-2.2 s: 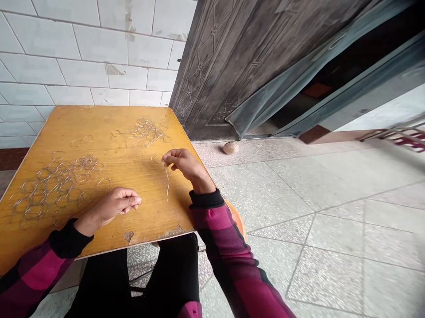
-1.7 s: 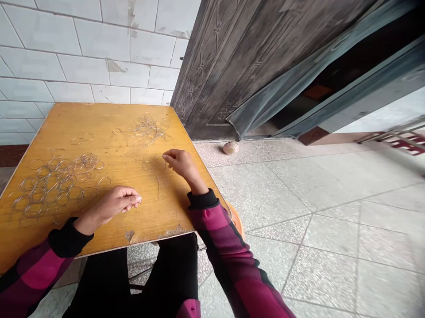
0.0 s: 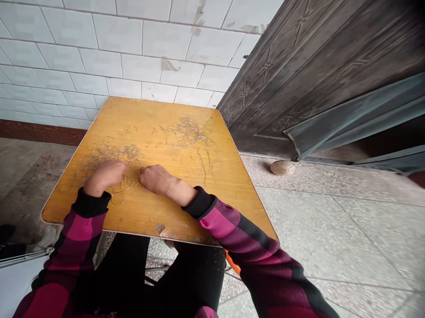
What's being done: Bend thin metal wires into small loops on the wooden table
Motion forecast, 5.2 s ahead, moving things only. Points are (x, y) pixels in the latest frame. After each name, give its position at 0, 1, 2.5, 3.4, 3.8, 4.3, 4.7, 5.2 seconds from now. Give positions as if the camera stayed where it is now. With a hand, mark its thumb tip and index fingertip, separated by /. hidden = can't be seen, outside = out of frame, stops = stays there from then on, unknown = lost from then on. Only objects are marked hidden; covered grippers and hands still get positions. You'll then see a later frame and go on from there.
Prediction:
thin looped metal wire: (124, 184) (151, 176) (161, 193) (165, 177) (152, 154) (138, 151) (162, 176) (169, 166)
left hand: (119, 178)/(121, 179) (155, 173)/(151, 179) (165, 193)/(164, 196) (166, 181)/(164, 186) (158, 163)/(153, 166) (144, 153)/(139, 156) (166, 172)/(161, 176) (164, 174)/(164, 169)
right hand: (142, 178)/(143, 183) (169, 177)/(169, 176) (170, 180)/(169, 176) (167, 175)/(164, 173) (168, 177)/(166, 175) (155, 202)/(149, 205) (175, 174)/(171, 164) (173, 171)/(172, 173)

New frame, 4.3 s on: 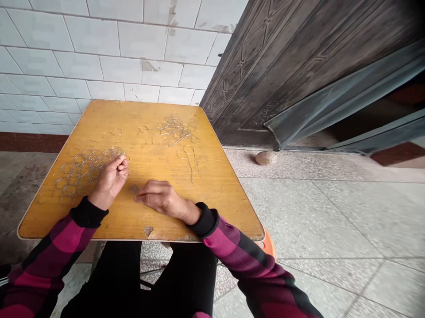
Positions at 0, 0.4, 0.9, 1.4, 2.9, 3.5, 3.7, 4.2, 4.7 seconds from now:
thin looped metal wire: (121, 154) (146, 177) (153, 167) (149, 186) (148, 177) (148, 175) (148, 175) (148, 166) (147, 159)
left hand: (128, 155)/(123, 159) (149, 173)/(145, 177) (148, 175)/(149, 170) (149, 180)/(146, 186) (146, 173)/(139, 182) (147, 175)/(144, 185) (148, 175)/(142, 185) (145, 168)/(137, 176) (136, 164)/(128, 170)
right hand: (140, 204)/(135, 208) (157, 174)/(154, 165) (156, 171)/(156, 173) (155, 188)/(151, 190) (159, 174)/(155, 180) (153, 175)/(151, 179) (153, 176)/(150, 177) (167, 163)/(159, 168) (175, 156)/(171, 148)

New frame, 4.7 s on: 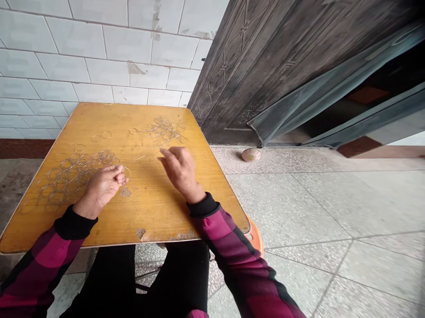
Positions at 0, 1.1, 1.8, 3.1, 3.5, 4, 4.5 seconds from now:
thin looped metal wire: (136, 162) (137, 161) (135, 171) (139, 182) (141, 188) (138, 182) (142, 179)
left hand: (125, 167)/(117, 174) (124, 169)/(118, 175) (125, 163)/(126, 165) (131, 164)/(136, 169) (133, 166)/(135, 172) (127, 163)/(129, 171) (135, 167)/(137, 174)
right hand: (163, 157)/(160, 150) (177, 146)/(174, 149) (136, 183)/(141, 186) (141, 172)/(141, 174) (139, 172)/(141, 174) (141, 169)/(142, 174) (143, 171)/(147, 182)

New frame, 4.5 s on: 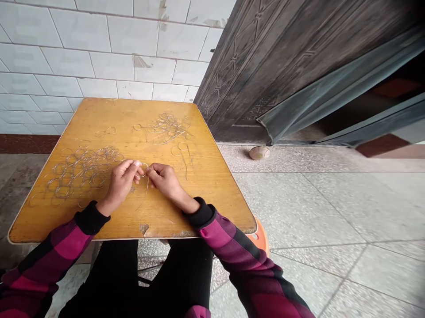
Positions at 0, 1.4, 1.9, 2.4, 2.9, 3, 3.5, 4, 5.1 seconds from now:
thin looped metal wire: (146, 175) hidden (170, 157) stops
thin looped metal wire: hidden hidden (111, 164) (118, 161) (122, 163) (128, 168) (138, 169) (140, 169) (136, 173)
left hand: (139, 163)/(141, 171) (147, 179)/(147, 181) (110, 169)/(111, 173) (115, 175)/(116, 181) (123, 161)/(120, 161) (129, 163)/(125, 161) (136, 166)/(133, 166) (135, 170)/(133, 158) (134, 171)/(134, 175)

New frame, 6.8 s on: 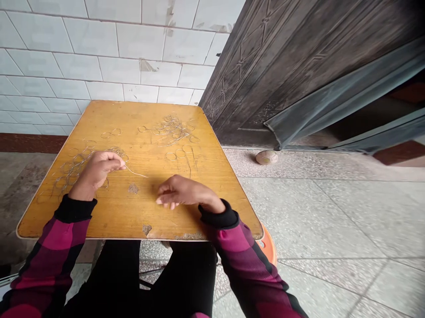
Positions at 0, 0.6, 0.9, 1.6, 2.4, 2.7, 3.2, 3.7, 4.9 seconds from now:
thin looped metal wire: (131, 171) (144, 188) (142, 188) (147, 184) (144, 181) (144, 182) (152, 165) (151, 180) (171, 173)
left hand: (125, 163)/(124, 166) (142, 170)/(141, 167) (140, 167)/(141, 165) (135, 162)/(136, 167) (140, 165)/(139, 173) (139, 164)/(139, 172) (149, 169)/(151, 175) (156, 179)/(155, 184) (155, 189)/(150, 196)
right hand: (156, 201)/(164, 204) (143, 180)/(146, 180) (139, 182)/(142, 185) (146, 176)/(145, 173) (149, 170)/(149, 172) (148, 172)/(147, 174) (156, 165)/(157, 166) (153, 169)/(154, 172) (171, 158)/(174, 164)

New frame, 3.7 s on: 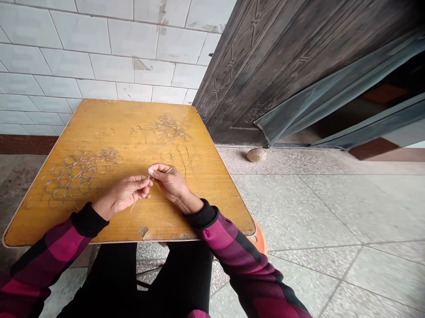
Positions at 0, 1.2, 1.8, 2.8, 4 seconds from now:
thin looped metal wire: (146, 181) (166, 174) (149, 178) (145, 180) (157, 172)
left hand: (151, 180)/(151, 185) (151, 191)/(146, 197) (138, 171)/(135, 178) (132, 163)/(129, 170) (144, 174)/(144, 162)
right hand: (148, 170)/(150, 173) (166, 158)/(170, 164) (149, 173)/(150, 177) (144, 179)/(147, 181) (161, 168)/(161, 169)

